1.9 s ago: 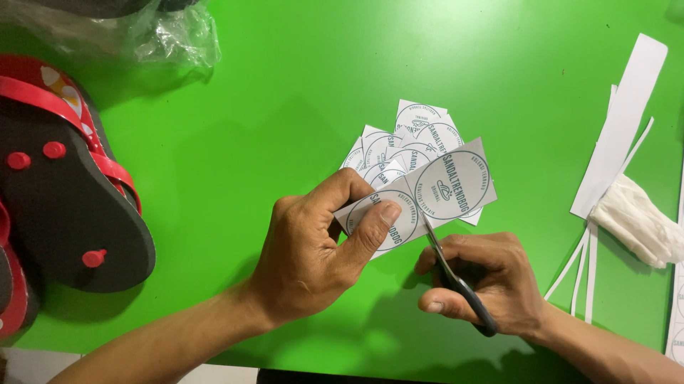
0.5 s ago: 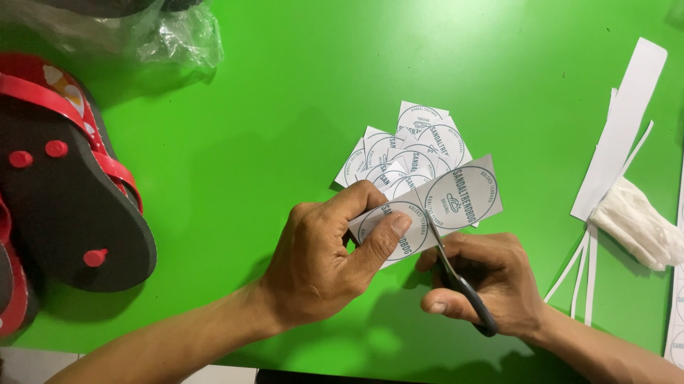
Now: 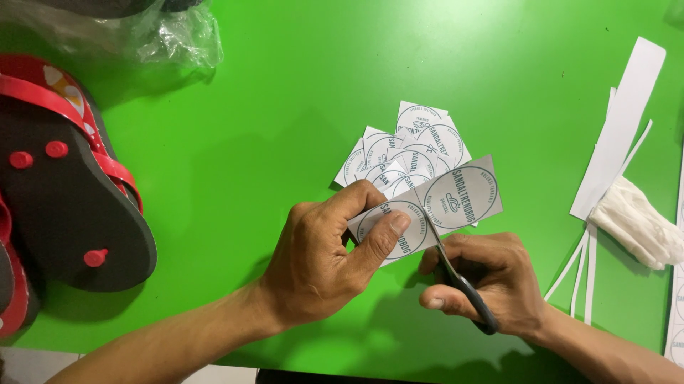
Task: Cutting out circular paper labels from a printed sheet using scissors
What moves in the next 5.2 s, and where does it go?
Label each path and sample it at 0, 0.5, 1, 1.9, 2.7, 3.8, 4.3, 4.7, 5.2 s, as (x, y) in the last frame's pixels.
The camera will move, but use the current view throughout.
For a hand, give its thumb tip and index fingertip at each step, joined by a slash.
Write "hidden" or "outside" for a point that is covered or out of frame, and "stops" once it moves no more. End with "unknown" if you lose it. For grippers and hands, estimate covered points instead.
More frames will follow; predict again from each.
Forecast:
black-handled scissors: (453, 275) (452, 276) (451, 277) (449, 275) (450, 278) (449, 269) (508, 217) (539, 147) (533, 134)
printed paper label strip: (419, 212) (415, 217) (416, 228) (413, 229) (412, 240) (398, 243) (396, 215) (405, 192) (405, 192)
left hand: (399, 222)/(383, 233) (401, 216)/(390, 219) (403, 226)/(385, 240) (403, 225)/(387, 234) (404, 225)/(391, 240) (402, 216)/(394, 230) (410, 200)/(395, 199) (423, 205)/(393, 123) (417, 217)/(388, 127)
right hand: (426, 303)/(428, 279) (423, 303)/(426, 282) (429, 310)/(421, 278) (425, 308)/(424, 285) (424, 310)/(444, 293) (419, 295)/(422, 282) (461, 233)/(467, 209) (512, 182)/(535, 126) (524, 172)/(539, 114)

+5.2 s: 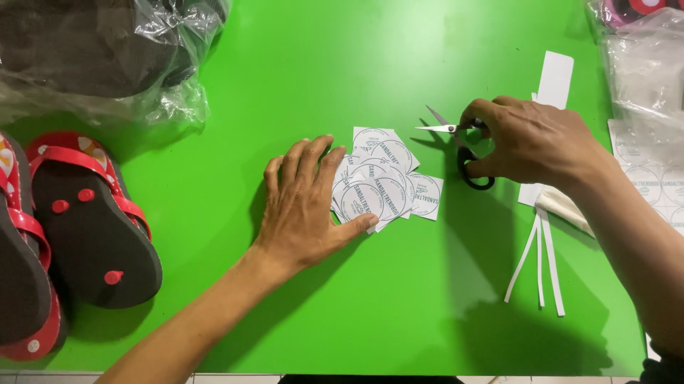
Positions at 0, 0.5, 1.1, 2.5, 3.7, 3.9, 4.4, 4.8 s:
pile of cut paper labels: (383, 180) (383, 180) (368, 188) (392, 211) (365, 179) (364, 181) (345, 188) (351, 193)
left hand: (376, 221)/(340, 150) (363, 229)/(328, 150) (364, 229)/(325, 149) (361, 228)/(358, 201) (336, 201)/(332, 170) (342, 207)/(335, 177) (335, 213)/(318, 163) (335, 218)/(330, 182)
right hand: (464, 173)/(469, 125) (466, 165)/(471, 122) (378, 226)/(360, 123) (408, 239)/(391, 167) (385, 190)/(394, 171) (386, 192)/(378, 157) (350, 213)/(331, 152) (352, 213)/(328, 156)

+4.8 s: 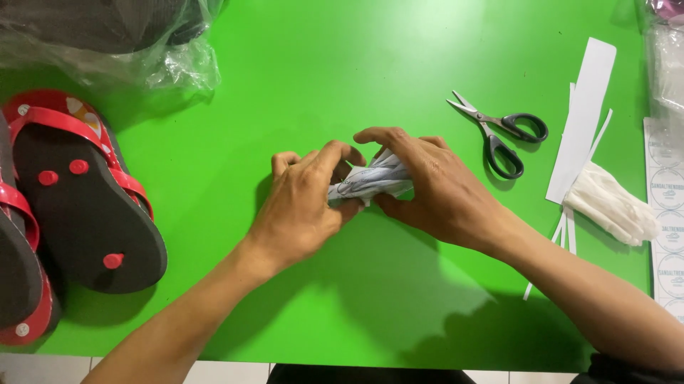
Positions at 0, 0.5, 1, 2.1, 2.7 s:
pile of cut paper labels: (372, 179) (394, 167) (390, 161) (383, 174) (381, 169)
left hand: (359, 206)/(358, 168) (367, 177)/(363, 149) (387, 184)/(356, 124) (376, 186)/(370, 163) (373, 186)/(365, 166)
right hand: (379, 202)/(360, 138) (389, 182)/(392, 132) (393, 171)/(406, 136) (394, 176)/(376, 151) (397, 184)/(385, 136)

